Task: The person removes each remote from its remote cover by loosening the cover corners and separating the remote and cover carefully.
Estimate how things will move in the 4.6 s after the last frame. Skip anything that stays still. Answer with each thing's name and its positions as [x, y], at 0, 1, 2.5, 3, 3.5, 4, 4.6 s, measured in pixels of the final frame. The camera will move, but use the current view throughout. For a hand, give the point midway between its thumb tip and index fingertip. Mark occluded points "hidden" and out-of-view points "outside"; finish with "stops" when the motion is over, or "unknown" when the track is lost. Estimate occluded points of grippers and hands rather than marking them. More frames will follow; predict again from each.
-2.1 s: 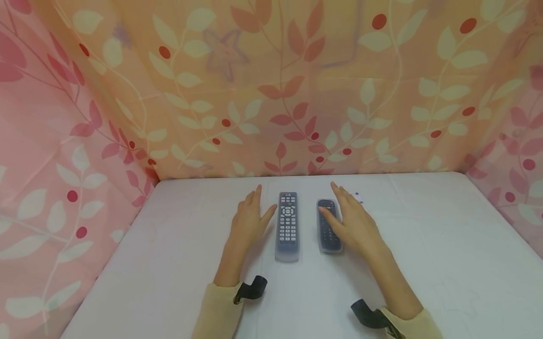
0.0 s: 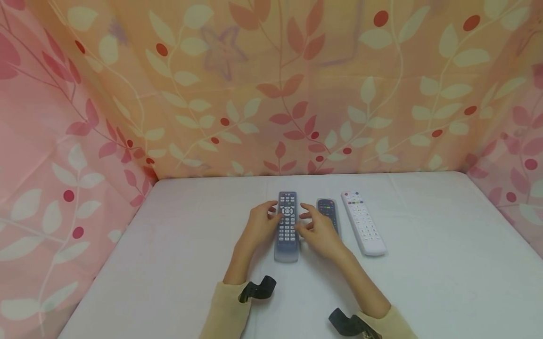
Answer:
long black remote control: [287, 224] [288, 224] [285, 219] [284, 218] [285, 216] [287, 213] [286, 206]
long translucent silicone remote cover: [287, 227] [287, 227] [286, 222] [285, 220] [286, 219] [288, 216] [287, 209]
left hand: [279, 209] [281, 214] [277, 203] [276, 202] [280, 202] [277, 199] [276, 194]

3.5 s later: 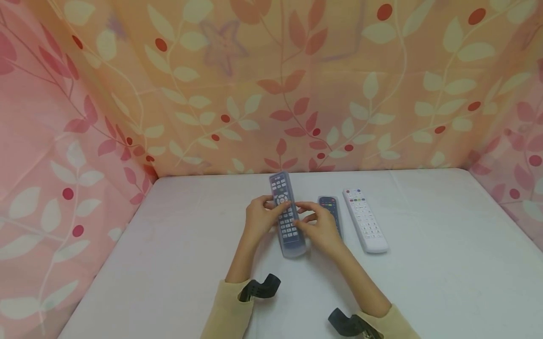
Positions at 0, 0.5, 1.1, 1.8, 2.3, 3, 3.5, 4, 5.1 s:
long black remote control: [287, 214] [289, 211] [288, 203] [285, 200] [289, 205] [289, 206] [290, 207] stops
long translucent silicone remote cover: [288, 217] [290, 214] [289, 207] [287, 201] [289, 207] [289, 209] [290, 209] [290, 211] [291, 214]
left hand: [281, 200] [278, 197] [278, 192] [278, 195] [281, 200] [281, 198] [282, 200] [282, 196] [278, 189]
right hand: [295, 214] [298, 211] [299, 206] [301, 200] [298, 206] [300, 201] [299, 200] [299, 197] [301, 187]

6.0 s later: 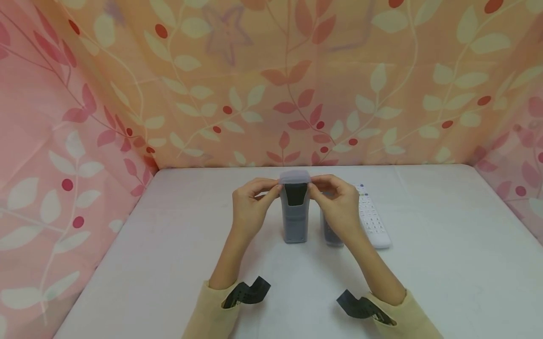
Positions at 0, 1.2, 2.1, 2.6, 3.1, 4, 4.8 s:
left hand: [282, 186] [278, 184] [278, 186] [280, 201] [282, 203] [281, 207] [282, 214]
right hand: [308, 184] [309, 183] [309, 182] [305, 197] [302, 201] [300, 204] [299, 213]

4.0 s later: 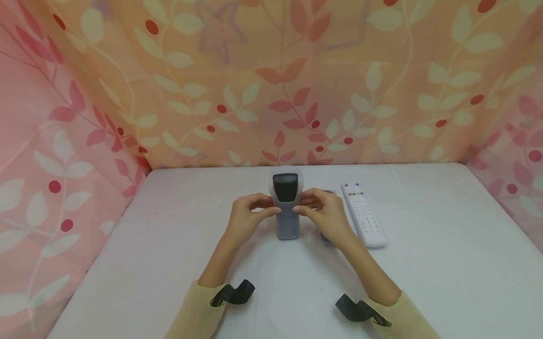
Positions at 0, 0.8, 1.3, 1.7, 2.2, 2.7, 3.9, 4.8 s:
left hand: [277, 207] [278, 215] [279, 218] [279, 216] [279, 210] [279, 206] [269, 202] [275, 210]
right hand: [296, 204] [295, 213] [295, 217] [294, 215] [294, 211] [296, 204] [310, 196] [311, 189]

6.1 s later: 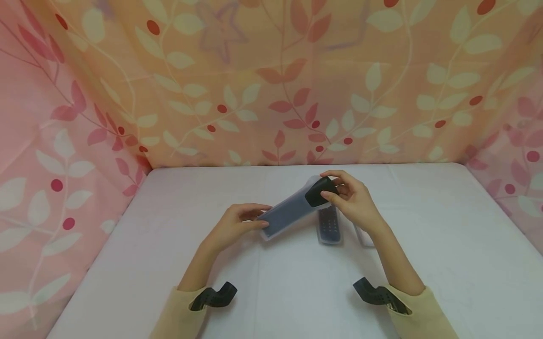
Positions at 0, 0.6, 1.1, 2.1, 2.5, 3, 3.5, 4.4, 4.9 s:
long black remote control: [299, 206] [299, 206] [300, 204] [305, 200] [308, 199] [309, 198] [311, 198] [312, 196] [314, 195]
long translucent silicone remote cover: [291, 210] [291, 211] [290, 209] [287, 209] [287, 209] [286, 209] [285, 209] [281, 209] [280, 210]
left hand: [268, 217] [265, 220] [264, 218] [260, 218] [259, 217] [258, 216] [257, 215] [254, 214] [252, 214]
right hand: [321, 186] [324, 184] [326, 183] [332, 181] [334, 180] [336, 179] [337, 179] [341, 177] [343, 176]

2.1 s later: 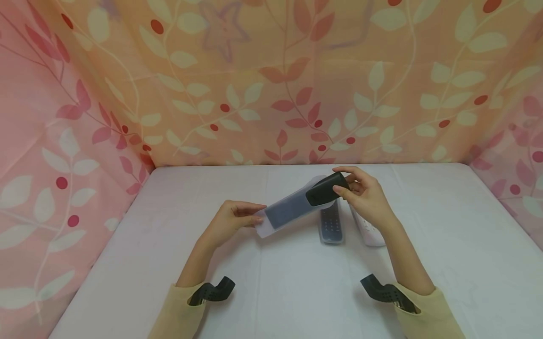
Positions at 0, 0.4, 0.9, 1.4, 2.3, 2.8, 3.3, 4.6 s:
long black remote control: [307, 200] [310, 198] [311, 197] [313, 197] [314, 195] [316, 194] [316, 194] [324, 191]
long translucent silicone remote cover: [289, 208] [289, 208] [288, 208] [287, 208] [283, 209] [282, 209] [282, 209] [274, 209]
left hand: [262, 217] [261, 216] [260, 215] [259, 214] [256, 213] [254, 213] [254, 213] [246, 212]
right hand: [334, 180] [336, 179] [338, 179] [339, 178] [343, 177] [345, 175] [345, 175] [351, 173]

